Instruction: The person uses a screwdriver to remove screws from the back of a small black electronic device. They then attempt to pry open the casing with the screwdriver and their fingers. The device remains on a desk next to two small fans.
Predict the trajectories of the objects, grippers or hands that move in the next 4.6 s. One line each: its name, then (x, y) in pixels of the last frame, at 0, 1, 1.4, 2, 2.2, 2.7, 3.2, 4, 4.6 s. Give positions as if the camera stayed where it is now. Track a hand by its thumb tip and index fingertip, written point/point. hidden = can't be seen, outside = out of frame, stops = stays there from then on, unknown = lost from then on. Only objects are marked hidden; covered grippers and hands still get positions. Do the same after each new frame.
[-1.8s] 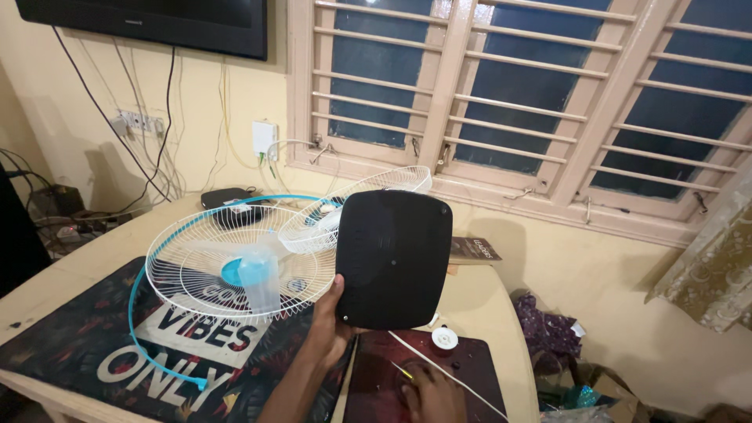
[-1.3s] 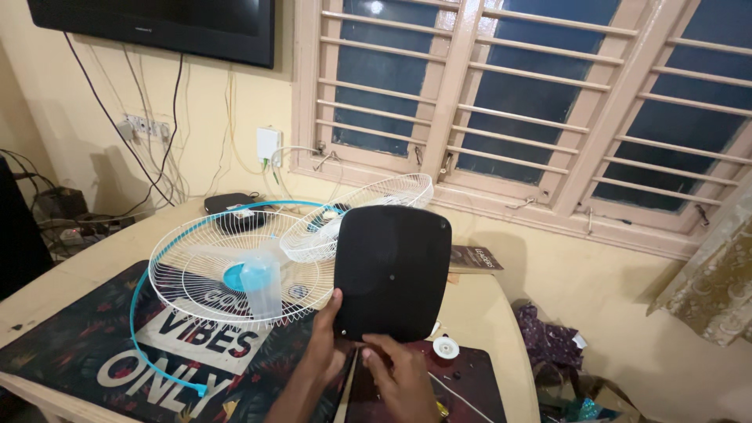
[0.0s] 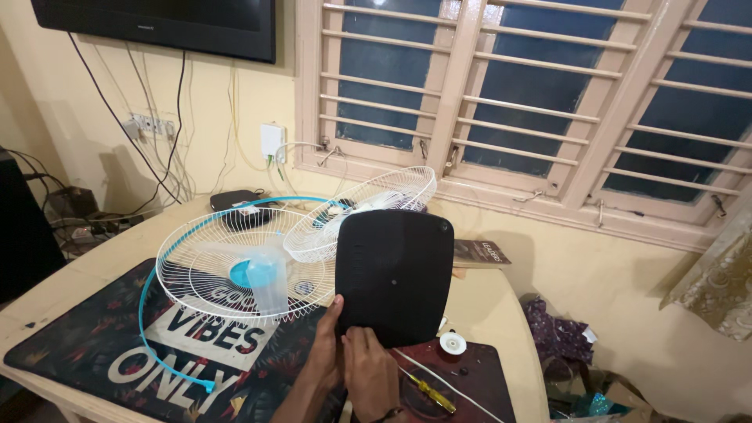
table fan with black and blue base: (394, 278) (399, 273) (399, 273) (400, 273) (397, 273) (394, 274) (389, 276) (369, 317) (364, 316)
left hand: (338, 297)/(362, 295) (341, 293)/(365, 294) (341, 292)/(363, 290) (340, 290)/(362, 292) (339, 291)/(366, 294) (335, 291)/(361, 293) (331, 294)/(354, 292) (308, 317)/(326, 315) (305, 319)/(325, 318)
right hand: (346, 338)/(350, 337) (345, 330)/(357, 340) (353, 347)/(349, 332) (343, 330)/(358, 332) (341, 330)/(354, 336) (350, 348)/(348, 337) (348, 348)/(350, 337) (466, 331)/(469, 327) (446, 361)/(447, 358)

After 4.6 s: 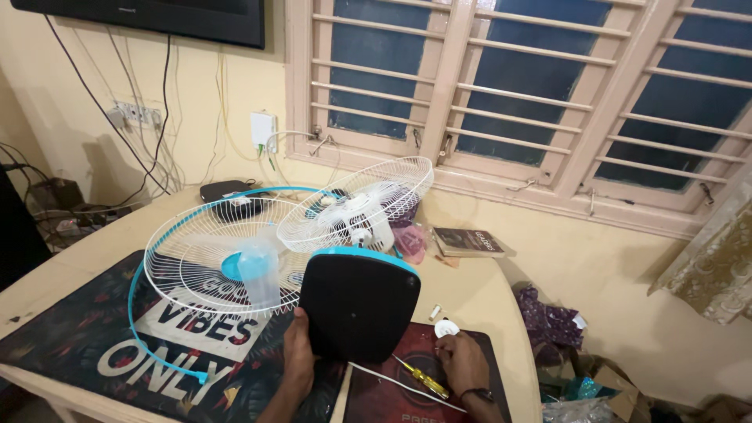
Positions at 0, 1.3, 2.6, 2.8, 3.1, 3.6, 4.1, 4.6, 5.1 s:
yellow-handled screwdriver: (422, 377) (422, 377) (437, 343) (441, 352) (428, 341) (429, 333) (417, 328) (429, 318) (426, 311)
left hand: (297, 310)/(318, 308) (305, 286)/(296, 265) (357, 277)/(344, 229) (390, 292)/(387, 243) (395, 301)/(392, 258) (400, 293)/(391, 256) (398, 294)/(394, 256) (396, 288)/(398, 258) (402, 286)/(400, 258)
right hand: (439, 349)/(440, 345) (405, 323)/(412, 319) (434, 337)/(437, 331) (430, 339)/(433, 328) (417, 346)/(421, 316) (414, 342)/(424, 324) (409, 338)/(415, 312) (421, 331)/(429, 310) (423, 328)/(425, 308)

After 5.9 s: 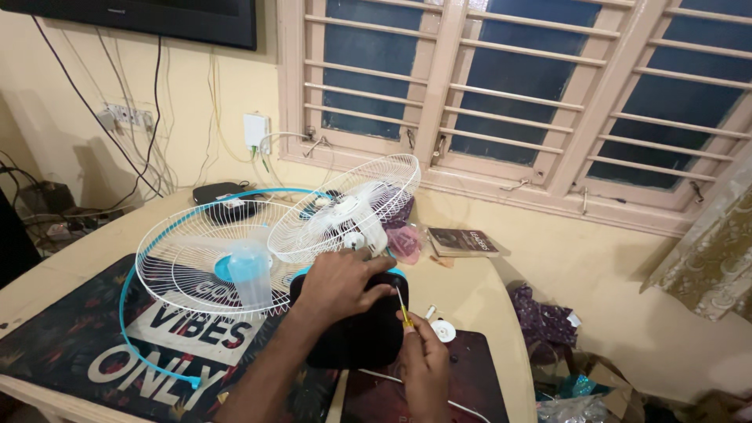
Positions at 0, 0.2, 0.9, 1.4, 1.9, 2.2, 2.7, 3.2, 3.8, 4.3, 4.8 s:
right hand: (408, 331)/(398, 313) (409, 328)/(398, 314) (410, 322)/(408, 310) (411, 322)/(414, 302) (418, 337)/(415, 298) (421, 318)/(410, 312) (417, 327)/(399, 325) (418, 327)/(395, 324) (416, 323)/(392, 322) (413, 322)/(394, 322) (410, 319)/(395, 319)

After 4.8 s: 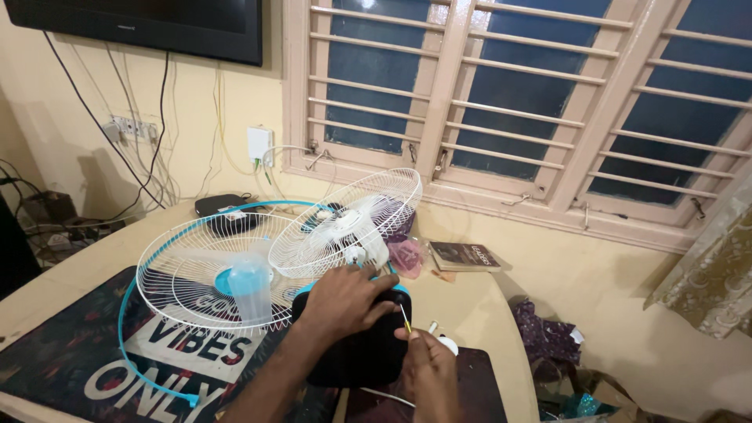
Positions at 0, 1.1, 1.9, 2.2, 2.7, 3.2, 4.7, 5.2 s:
right hand: (413, 335)/(398, 335) (410, 345)/(415, 312) (414, 353)/(402, 333) (416, 351)/(396, 331) (410, 350)/(397, 330) (407, 347)/(396, 330) (409, 351)/(416, 321) (412, 356)/(412, 346)

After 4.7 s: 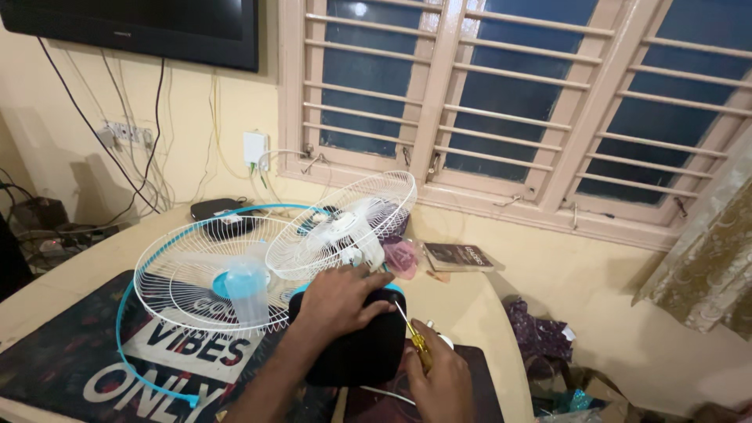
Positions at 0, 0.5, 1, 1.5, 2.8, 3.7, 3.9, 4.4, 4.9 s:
right hand: (409, 347)/(415, 318) (412, 352)/(411, 343) (419, 347)/(398, 342) (415, 347)/(395, 345) (405, 343)/(410, 322) (417, 347)/(402, 340) (420, 348)/(399, 342) (416, 344)/(400, 339) (418, 336)/(412, 330)

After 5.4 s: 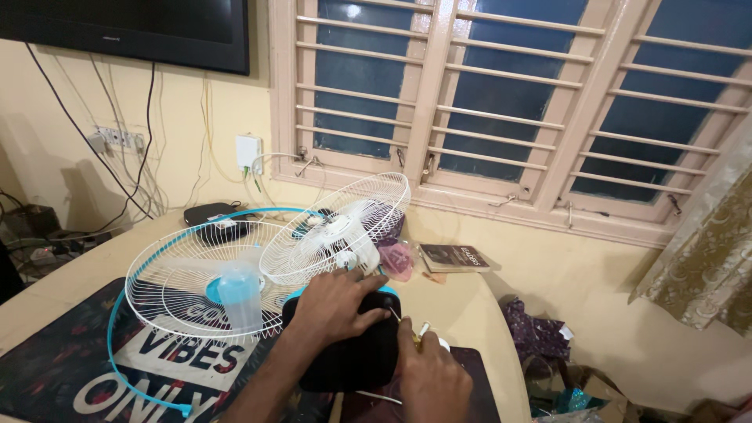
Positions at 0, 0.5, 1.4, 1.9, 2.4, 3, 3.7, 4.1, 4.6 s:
right hand: (414, 347)/(408, 315) (412, 345)/(406, 335) (406, 335)/(397, 332) (403, 347)/(406, 318) (407, 344)/(407, 326) (412, 343)/(390, 341) (405, 337)/(396, 336) (399, 337)/(402, 325) (404, 346)/(406, 320)

